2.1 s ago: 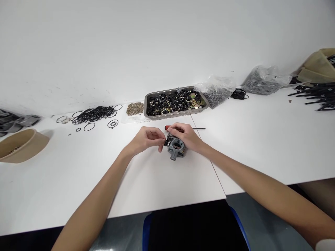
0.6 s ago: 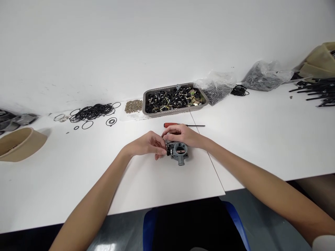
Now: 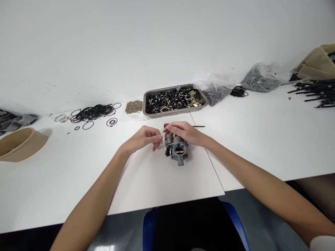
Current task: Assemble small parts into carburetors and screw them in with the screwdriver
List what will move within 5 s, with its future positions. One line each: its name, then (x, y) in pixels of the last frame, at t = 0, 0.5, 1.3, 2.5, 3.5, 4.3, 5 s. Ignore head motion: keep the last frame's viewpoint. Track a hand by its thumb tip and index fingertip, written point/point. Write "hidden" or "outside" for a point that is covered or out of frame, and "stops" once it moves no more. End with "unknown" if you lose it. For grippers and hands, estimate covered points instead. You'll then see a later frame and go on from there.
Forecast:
red-handled screwdriver: (181, 125) (180, 126) (178, 132) (176, 131) (173, 132) stops
round brass plate: hidden hidden hidden (191, 93) (176, 129) (178, 148) (178, 149)
left hand: (164, 138)/(161, 144) (163, 135)/(169, 124) (164, 138)/(170, 130) stops
right hand: (167, 127)/(164, 133) (193, 98)/(193, 100) (194, 101)/(192, 97) (195, 93)/(191, 91) (177, 132)/(174, 124) (179, 150)/(172, 149) (179, 150)/(172, 149)

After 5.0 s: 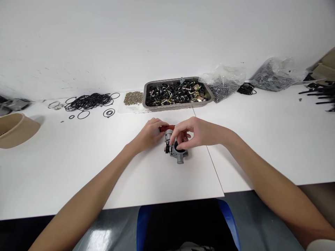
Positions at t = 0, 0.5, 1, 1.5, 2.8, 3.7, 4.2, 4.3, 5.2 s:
red-handled screwdriver: (173, 128) (171, 127) (144, 117) (110, 110) (110, 109) (145, 115) stops
left hand: (165, 131)/(169, 126) (167, 132)/(169, 127) (131, 100)/(136, 107) (94, 106)/(96, 110) (96, 105)/(97, 108) (132, 103)/(133, 110) (131, 102)/(132, 109) stops
right hand: (179, 147)/(172, 146) (179, 145)/(169, 142) (179, 116)/(177, 120) (170, 128)/(168, 133) (171, 128)/(169, 134) (171, 123)/(172, 119) (171, 122)/(173, 123) stops

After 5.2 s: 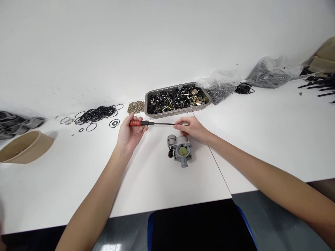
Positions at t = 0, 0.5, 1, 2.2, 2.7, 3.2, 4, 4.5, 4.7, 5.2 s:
red-handled screwdriver: (147, 123) (145, 123) (139, 115) (149, 122) (160, 122) (162, 124) (177, 118) (178, 119) stops
left hand: (134, 113)/(135, 120) (137, 110)/(137, 120) (130, 93)/(130, 110) (166, 94)/(152, 120) (160, 105)/(152, 109) (180, 106)/(165, 120) (192, 104)/(190, 99) (188, 111)/(202, 93) (187, 108)/(202, 77) (185, 105)/(202, 84)
right hand: (174, 127)/(175, 127) (174, 130)/(176, 131) (173, 130)/(174, 130) (183, 166)/(167, 155) stops

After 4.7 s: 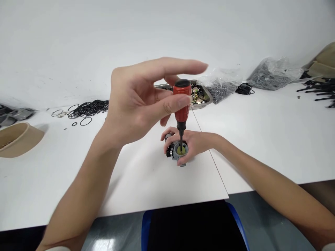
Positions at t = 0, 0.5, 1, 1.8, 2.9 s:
left hand: (193, 104)/(214, 69) (191, 100)/(213, 77) (189, 100)/(214, 80) (187, 94)/(204, 82) (185, 103)/(200, 53)

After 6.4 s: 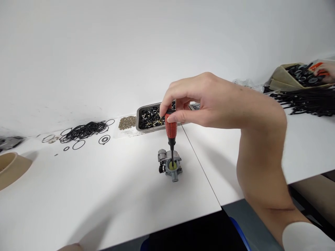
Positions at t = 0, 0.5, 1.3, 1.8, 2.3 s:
red-handled screwdriver: (171, 135) (175, 136) (168, 141) (167, 140) (165, 141)
right hand: (175, 118)/(165, 123) (165, 127)/(179, 123) (154, 110)/(171, 124) (172, 123)/(171, 126) (160, 124)/(165, 130)

